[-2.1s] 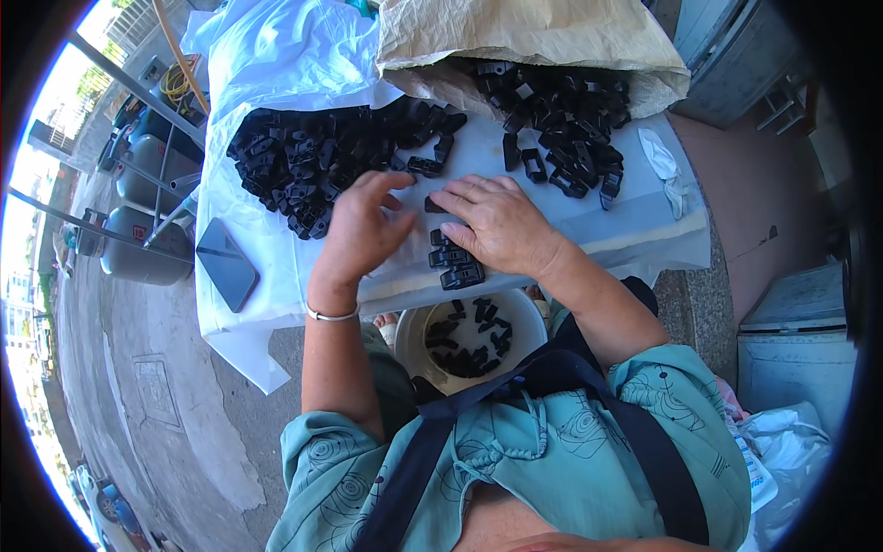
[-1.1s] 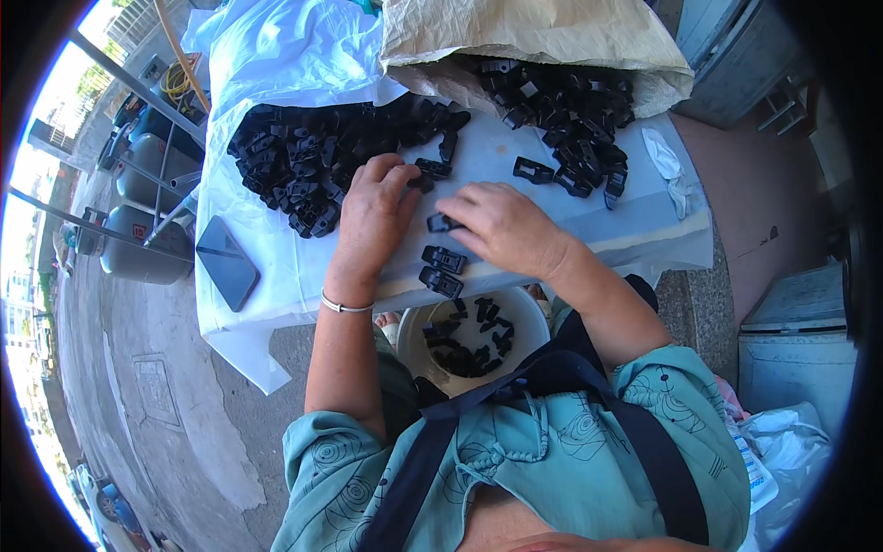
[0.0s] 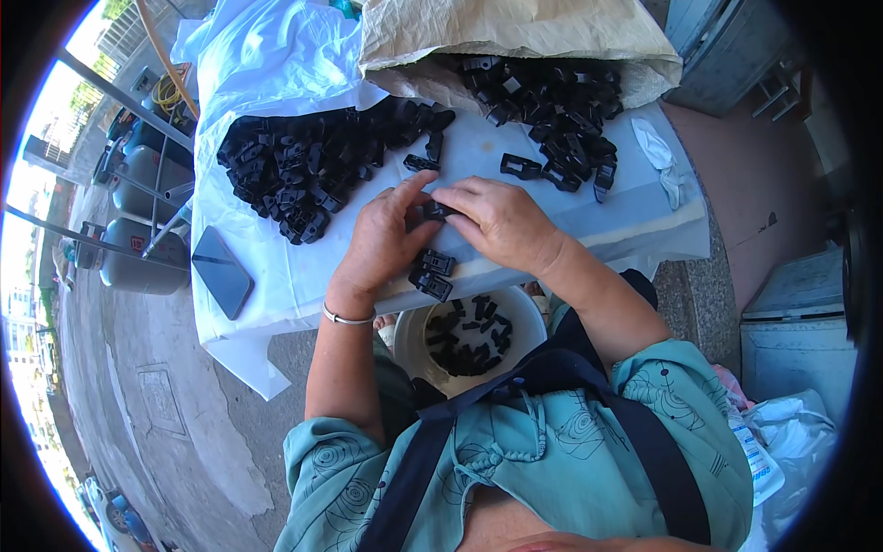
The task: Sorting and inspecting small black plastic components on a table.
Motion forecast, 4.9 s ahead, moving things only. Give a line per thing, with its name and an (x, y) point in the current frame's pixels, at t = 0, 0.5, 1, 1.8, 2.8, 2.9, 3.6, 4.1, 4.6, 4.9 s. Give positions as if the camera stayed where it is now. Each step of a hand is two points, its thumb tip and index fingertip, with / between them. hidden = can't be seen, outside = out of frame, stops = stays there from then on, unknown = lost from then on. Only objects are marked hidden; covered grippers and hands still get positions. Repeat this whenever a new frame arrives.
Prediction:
black plastic buckle: (430, 284) (430, 284) (430, 284) (430, 284) (429, 300) (433, 313) hidden hidden hidden hidden
black plastic buckle: (439, 210) (441, 208) (471, 225) (471, 225) (454, 249) (454, 250) (489, 267) stops
black plastic insert: (421, 163) (421, 163) (427, 180) (424, 200) hidden hidden hidden hidden hidden hidden
black plastic buckle: (520, 167) (520, 167) (500, 169) (470, 174) (431, 202) (433, 202) (465, 213) (465, 213) hidden hidden
black plastic insert: (435, 144) (435, 144) (435, 144) (435, 144) (435, 144) (435, 144) (447, 171) (445, 197) (447, 211) (445, 206)
black plastic buckle: hidden hidden hidden hidden hidden hidden (490, 183) (508, 208) (472, 183) (472, 179)
left hand: (432, 228)/(433, 173) (421, 224)/(425, 184) (422, 195)/(418, 171) (430, 213)/(427, 178) (426, 214)/(423, 175) (427, 210)/(424, 171) (435, 194)/(437, 165) (445, 211)/(446, 187) (446, 230)/(449, 196) (440, 224)/(437, 174)
right hand: (456, 219)/(437, 192) (457, 227)/(440, 198) (506, 175)/(495, 147) (479, 193)/(466, 164) (454, 229)/(435, 202) (456, 228)/(438, 200) (487, 169)/(491, 164) (518, 203)/(494, 185) (497, 181)/(500, 167) (470, 186)/(473, 162)

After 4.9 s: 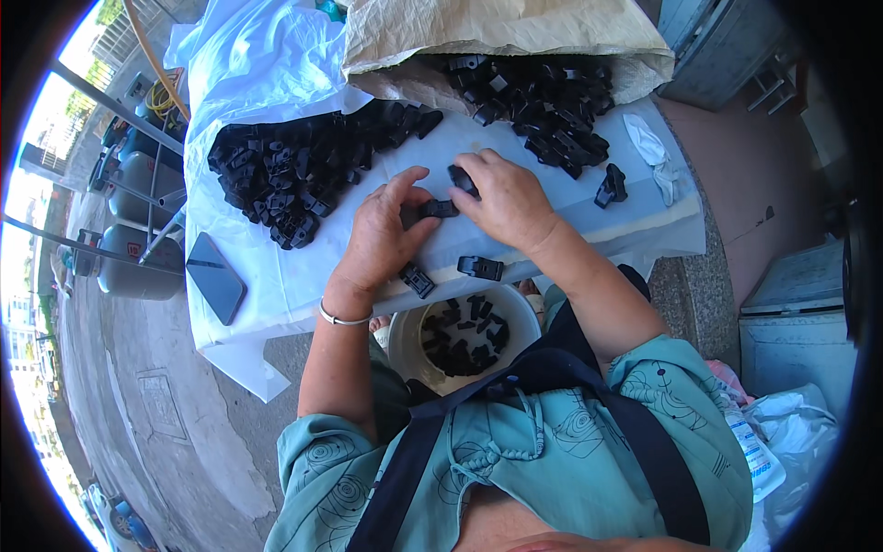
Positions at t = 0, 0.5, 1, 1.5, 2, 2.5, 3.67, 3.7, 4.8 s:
black plastic insert: (435, 208) (412, 214) hidden hidden hidden hidden hidden hidden hidden
black plastic buckle: (462, 179) (427, 209) (424, 209) (451, 227) (451, 227) (451, 227) hidden hidden hidden
black plastic buckle: hidden hidden hidden hidden (476, 184) (471, 224) (422, 219) (422, 219) (444, 267)
black plastic buckle: hidden hidden hidden hidden (420, 175) (420, 175) (420, 175) (420, 175) (466, 208)
left hand: (431, 226)/(426, 176) (431, 227)/(425, 174) (429, 140)/(424, 108) (419, 201)/(420, 173) (418, 209)/(424, 179) (419, 238)/(418, 217) (422, 234)/(418, 193) (421, 235)/(417, 194) (415, 216)/(406, 195)
right hand: (460, 187)/(462, 163) (447, 218)/(430, 203) (440, 221)/(426, 206) (545, 150)/(549, 123) (477, 182)/(473, 159) (486, 222)/(462, 205) (443, 225)/(425, 211) (445, 226)/(426, 212) (469, 204)/(455, 177)

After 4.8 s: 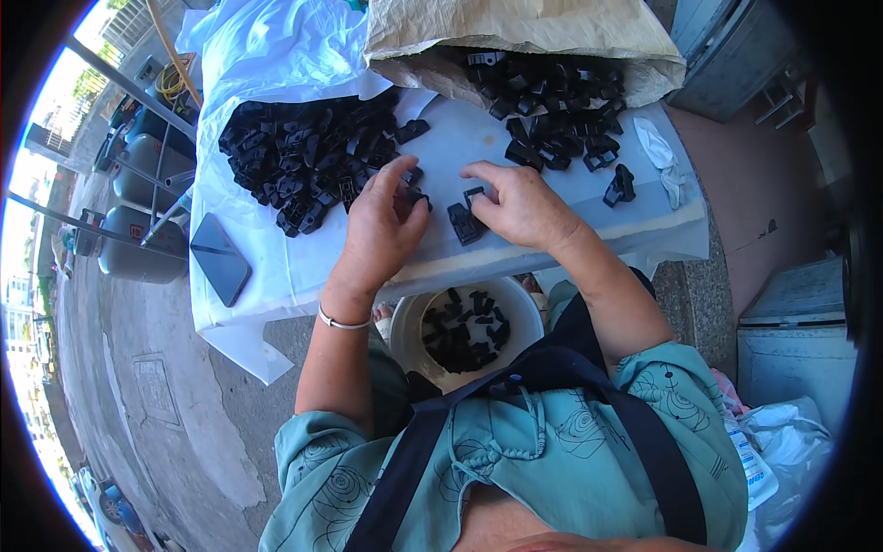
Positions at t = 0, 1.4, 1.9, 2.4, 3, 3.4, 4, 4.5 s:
black plastic buckle: (477, 197) (430, 211) (456, 225) (456, 225) (437, 255) (444, 266) stops
black plastic insert: (411, 175) (404, 181) (415, 198) (428, 205) hidden hidden hidden hidden
black plastic buckle: hidden (521, 154) (462, 179) (443, 183) (423, 211) (446, 221) stops
black plastic buckle: hidden hidden hidden hidden hidden (522, 135) (440, 183) (426, 190)
left hand: (424, 205)/(417, 184) (406, 199)/(400, 173) (415, 214)/(414, 190) (428, 220)/(422, 176) (426, 222)/(418, 190) (400, 186)/(391, 159) (425, 209)/(416, 161) (427, 212)/(419, 173)
right hand: (479, 196)/(465, 169) (452, 229)/(433, 203) (484, 184)/(469, 158) (461, 199)/(444, 170) (438, 237)/(429, 195) (529, 161)/(534, 139) (455, 189)/(441, 160) (448, 219)/(434, 187)

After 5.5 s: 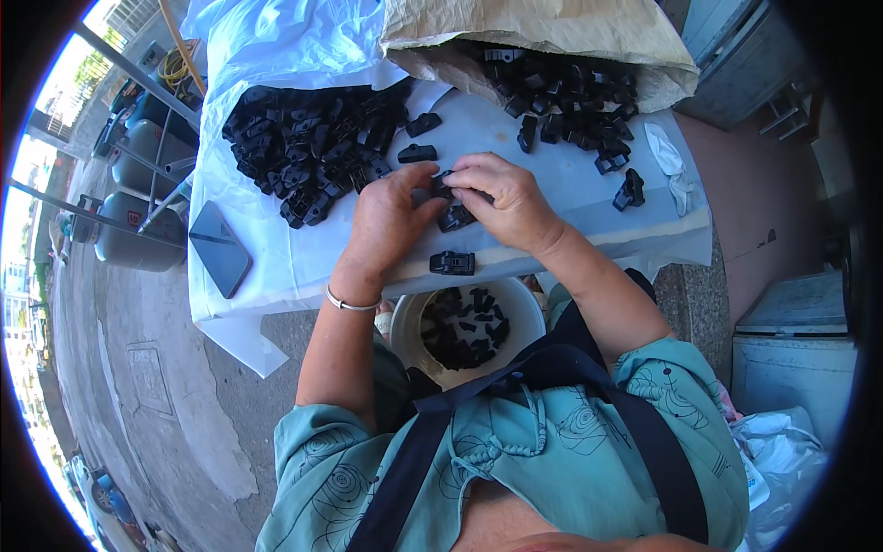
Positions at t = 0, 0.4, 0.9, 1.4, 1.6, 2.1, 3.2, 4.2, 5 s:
black plastic buckle: (441, 185) (443, 186) (444, 190) (465, 228) stops
black plastic insert: (418, 153) (418, 153) (418, 153) (431, 158) (430, 159) (437, 195) (422, 202) hidden hidden
black plastic buckle: (527, 132) (527, 132) (527, 132) (531, 128) (534, 129) (499, 173) (441, 196) (457, 250) (457, 250)
black plastic insert: hidden hidden hidden hidden hidden (387, 163) (387, 163) (420, 181) (440, 189)
black plastic buckle: hidden hidden hidden hidden hidden (556, 154) (556, 154) (502, 179) (501, 197)
left hand: (439, 205)/(431, 170) (439, 205)/(433, 169) (418, 186)/(409, 154) (425, 181)/(422, 164) (432, 172)/(425, 150) (435, 210)/(440, 185) (440, 214)/(433, 169) (426, 187)/(414, 159) (433, 205)/(435, 173)
right hand: (461, 192)/(449, 180) (460, 190)/(446, 177) (462, 212)/(449, 184) (529, 158)/(521, 142) (531, 151)/(528, 141) (508, 170)/(504, 160) (459, 207)/(439, 193) (512, 167)/(509, 146) (507, 195)/(505, 180)

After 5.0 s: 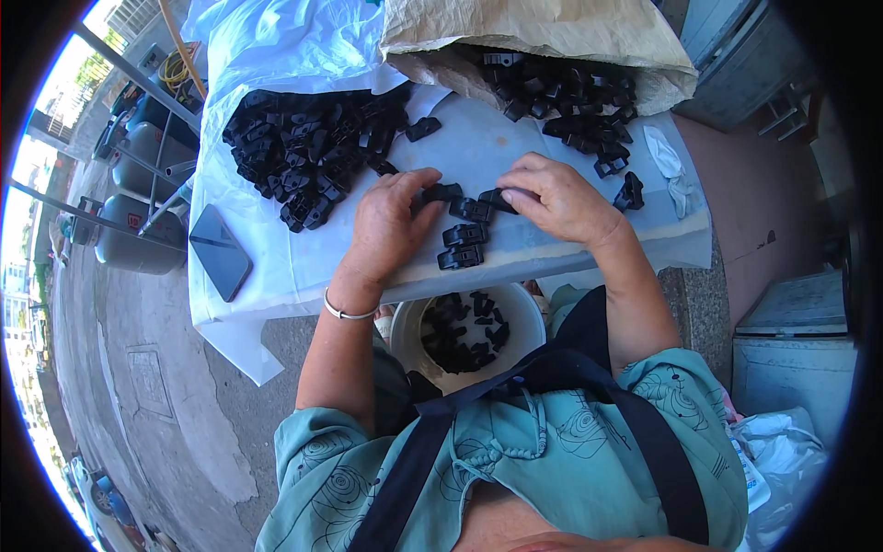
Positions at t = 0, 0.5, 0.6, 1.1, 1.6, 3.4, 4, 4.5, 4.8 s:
black plastic buckle: (499, 200) (446, 200) (438, 199) (443, 198) (453, 202) (465, 258) stops
black plastic buckle: hidden hidden hidden hidden hidden (477, 219) (444, 206) (447, 209) (465, 211)
black plastic insert: (422, 128) (422, 128) (422, 128) (422, 128) (422, 128) (422, 128) (422, 128) (422, 128) (430, 156)
left hand: (432, 209)/(434, 176) (445, 215)/(440, 170) (443, 213)/(439, 171) (443, 215)/(439, 175) (403, 206)/(412, 166) (426, 215)/(427, 176) (439, 229)/(437, 172) (417, 215)/(429, 170) (428, 137)/(424, 121)
right hand: (506, 198)/(503, 183) (462, 207)/(445, 190) (458, 209)/(439, 193) (460, 203)/(440, 184) (465, 219)/(445, 193) (492, 203)/(471, 180) (461, 207)/(447, 184) (463, 221)/(450, 211) (482, 164)/(481, 140)

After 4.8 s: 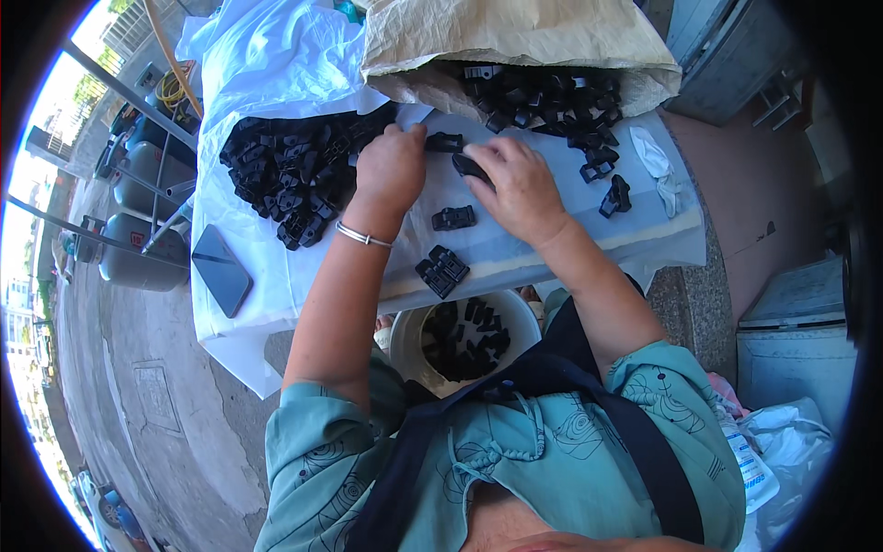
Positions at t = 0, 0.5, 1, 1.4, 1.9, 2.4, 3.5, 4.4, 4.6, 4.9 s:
black plastic insert: (420, 169) (434, 217) (420, 223) hidden hidden hidden hidden hidden hidden hidden
black plastic buckle: (470, 168) (482, 182) (434, 219) (432, 217) (464, 269) stops
black plastic insert: hidden hidden hidden hidden hidden hidden (435, 209) (428, 213) (433, 226) (429, 226)
black plastic buckle: hidden hidden hidden hidden hidden (520, 160) (487, 206) (488, 211) (474, 206) (444, 209)
left hand: (420, 151)/(416, 134) (401, 214)/(430, 189) (434, 236)/(431, 195) (432, 233)/(427, 201) (329, 195)/(287, 170) (412, 191)/(371, 143) (426, 225)/(424, 206) (427, 224)/(421, 195) (437, 234)/(431, 208) (431, 236)/(427, 196)
right hand: (472, 175)/(470, 151) (480, 193)/(474, 164) (448, 222)/(430, 206) (458, 228)/(439, 215) (471, 210)/(459, 186) (532, 127)/(553, 115) (494, 218)/(482, 196) (494, 224)/(486, 194) (485, 219)/(470, 188) (462, 217)/(443, 193)

